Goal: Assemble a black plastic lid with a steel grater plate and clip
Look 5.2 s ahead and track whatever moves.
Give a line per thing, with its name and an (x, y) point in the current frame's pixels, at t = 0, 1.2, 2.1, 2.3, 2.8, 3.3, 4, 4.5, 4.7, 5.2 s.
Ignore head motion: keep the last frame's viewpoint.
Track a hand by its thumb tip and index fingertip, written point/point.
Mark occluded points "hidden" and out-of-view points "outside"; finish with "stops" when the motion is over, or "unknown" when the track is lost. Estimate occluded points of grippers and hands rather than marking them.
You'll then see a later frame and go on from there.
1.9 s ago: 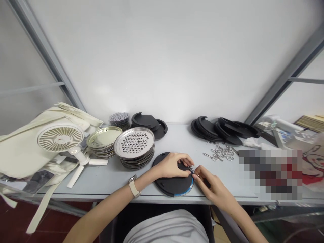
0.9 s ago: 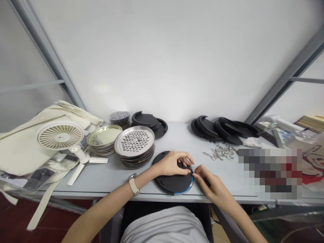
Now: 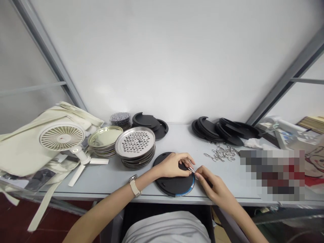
left hand: (190, 174)/(195, 166) (190, 165)/(191, 168) (194, 172)/(197, 163) (192, 173)/(197, 170) (193, 172)/(200, 167) (195, 174)/(200, 166) (194, 174)/(200, 167) (192, 173)/(198, 167) stops

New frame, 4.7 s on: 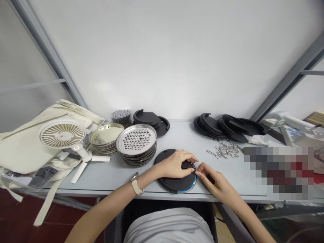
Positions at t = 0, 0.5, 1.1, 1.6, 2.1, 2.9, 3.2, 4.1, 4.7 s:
left hand: (193, 170)/(199, 164) (193, 169)/(199, 166) (196, 169)/(200, 167) (196, 170)/(202, 164) (192, 168)/(196, 158) (193, 169)/(200, 166) (193, 169)/(200, 166) (193, 170)/(194, 166) (194, 171)/(194, 165)

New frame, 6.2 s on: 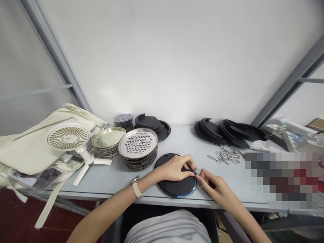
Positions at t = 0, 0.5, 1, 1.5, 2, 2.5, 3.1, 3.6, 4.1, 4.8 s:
right hand: (197, 177)/(206, 187) (197, 177)/(201, 181) (198, 177)/(201, 184) stops

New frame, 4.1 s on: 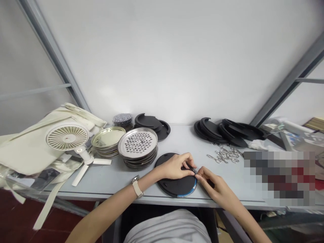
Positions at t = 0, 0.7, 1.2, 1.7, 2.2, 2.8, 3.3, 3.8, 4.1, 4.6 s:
left hand: (195, 177)/(193, 168) (196, 177)/(194, 169) (195, 176)/(198, 170) (196, 171)/(196, 167) (195, 168)/(195, 166) (190, 164)/(197, 167) (190, 167)/(196, 168) (192, 170)/(197, 171) (193, 175)/(195, 171) (193, 176)/(194, 172)
right hand: (197, 177)/(201, 184) (198, 177)/(202, 184) (199, 175)/(202, 184) (198, 175)/(196, 170) (198, 174)/(200, 180) (200, 172)/(202, 180) (199, 174)/(202, 182) (198, 177)/(203, 186) (197, 176)/(198, 176) (199, 177)/(201, 183)

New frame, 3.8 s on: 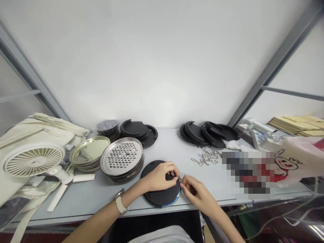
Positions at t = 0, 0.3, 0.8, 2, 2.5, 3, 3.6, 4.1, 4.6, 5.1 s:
left hand: (176, 179)/(180, 179) (177, 183)/(179, 179) (177, 184)/(178, 180) (180, 184)/(180, 179) stops
right hand: (182, 184)/(186, 192) (181, 184)/(182, 183) (183, 184)/(185, 190) stops

